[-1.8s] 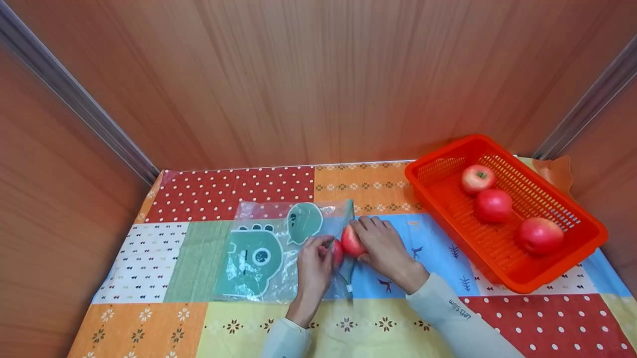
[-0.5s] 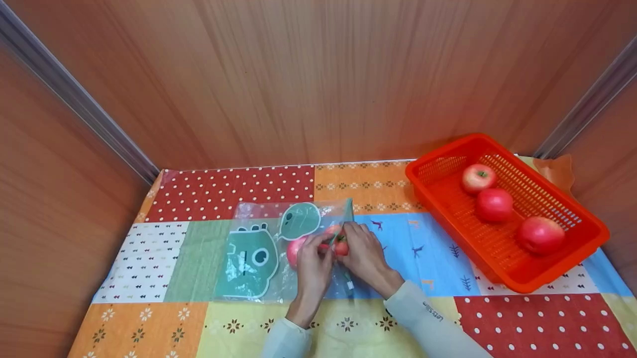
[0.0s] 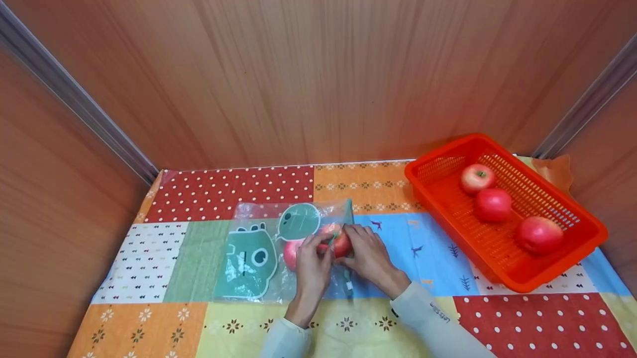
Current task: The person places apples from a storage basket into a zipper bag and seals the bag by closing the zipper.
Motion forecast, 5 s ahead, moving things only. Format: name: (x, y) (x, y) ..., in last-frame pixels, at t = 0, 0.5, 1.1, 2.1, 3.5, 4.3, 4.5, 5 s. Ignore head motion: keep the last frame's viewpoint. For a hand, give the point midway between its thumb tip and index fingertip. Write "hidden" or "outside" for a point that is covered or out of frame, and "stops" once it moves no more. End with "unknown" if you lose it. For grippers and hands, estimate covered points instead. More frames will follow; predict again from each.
right hand: (335, 244) (357, 238) (383, 234) (432, 224) (507, 220) (532, 227) (537, 229) (534, 235)

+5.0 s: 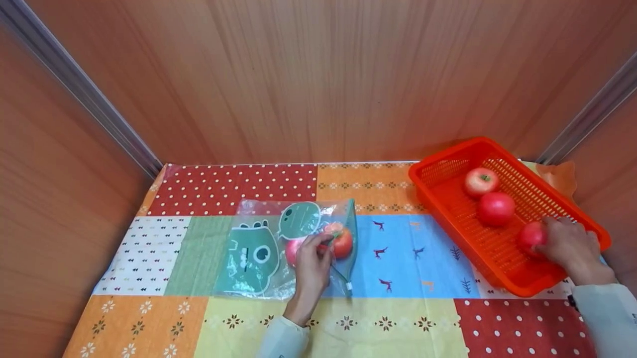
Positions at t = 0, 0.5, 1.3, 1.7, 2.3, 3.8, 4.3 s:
red apple with yellow patch: (536, 238) (535, 238) (525, 244) (523, 244) (517, 237) (467, 223) (437, 227)
right hand: (537, 240) (535, 239) (518, 245) (513, 245) (507, 238) (459, 225) (428, 230)

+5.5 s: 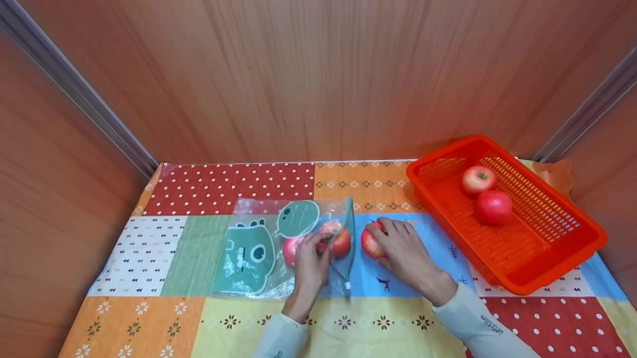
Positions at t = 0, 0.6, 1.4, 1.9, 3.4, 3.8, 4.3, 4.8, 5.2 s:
red and yellow apple: (334, 240) (334, 240) (327, 233) (321, 230) stops
red apple with yellow patch: (377, 241) (364, 246) (350, 246) (346, 248) (337, 253) stops
right hand: (366, 245) (353, 250) (343, 250) (336, 252) (326, 255) (340, 251) (376, 240) (413, 233) (430, 229)

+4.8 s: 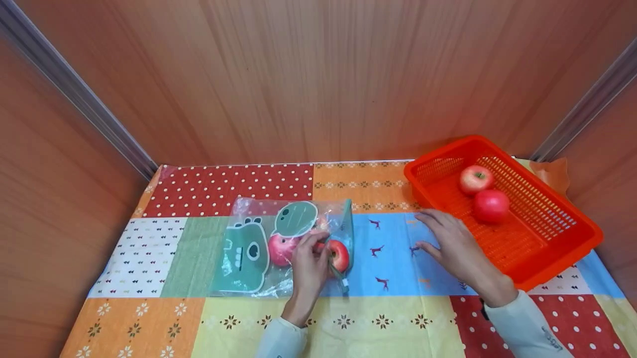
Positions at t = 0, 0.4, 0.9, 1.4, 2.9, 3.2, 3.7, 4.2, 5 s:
right hand: (411, 232) (428, 228) (450, 226) (472, 220) (490, 206) (485, 208) (482, 207) (485, 206) (477, 206)

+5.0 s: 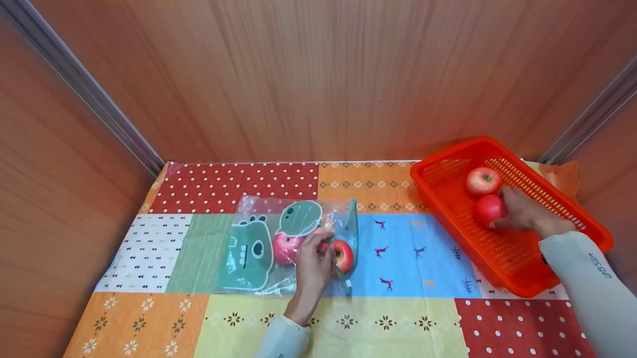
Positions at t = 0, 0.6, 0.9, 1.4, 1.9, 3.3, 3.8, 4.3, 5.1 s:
deep red apple: (490, 211) (482, 209) (480, 211) (484, 208) (484, 200) (448, 201) (425, 215) (405, 224) (380, 242)
right hand: (484, 208) (474, 205) (469, 210) (474, 206) (476, 202) (441, 208) (418, 220) (398, 231) (371, 248)

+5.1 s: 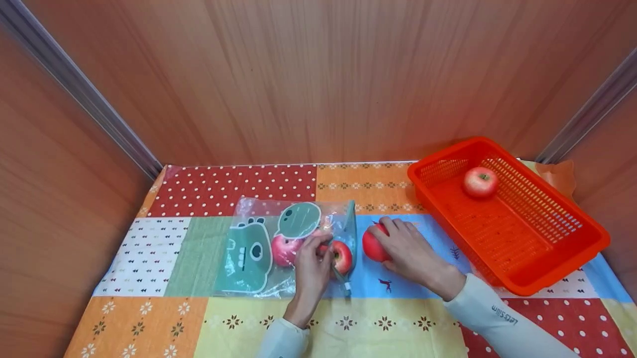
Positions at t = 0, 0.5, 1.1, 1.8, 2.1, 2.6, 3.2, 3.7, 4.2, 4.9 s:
red apple with yellow patch: (338, 257) (338, 257) (334, 257) hidden hidden hidden (301, 265) (299, 267) stops
deep red apple: (378, 243) (367, 254) (361, 256) (350, 254) (348, 253) (346, 250) (341, 251) (335, 250) stops
right hand: (370, 249) (359, 261) (353, 261) (342, 259) (338, 259) (335, 255) (331, 255) (330, 249) stops

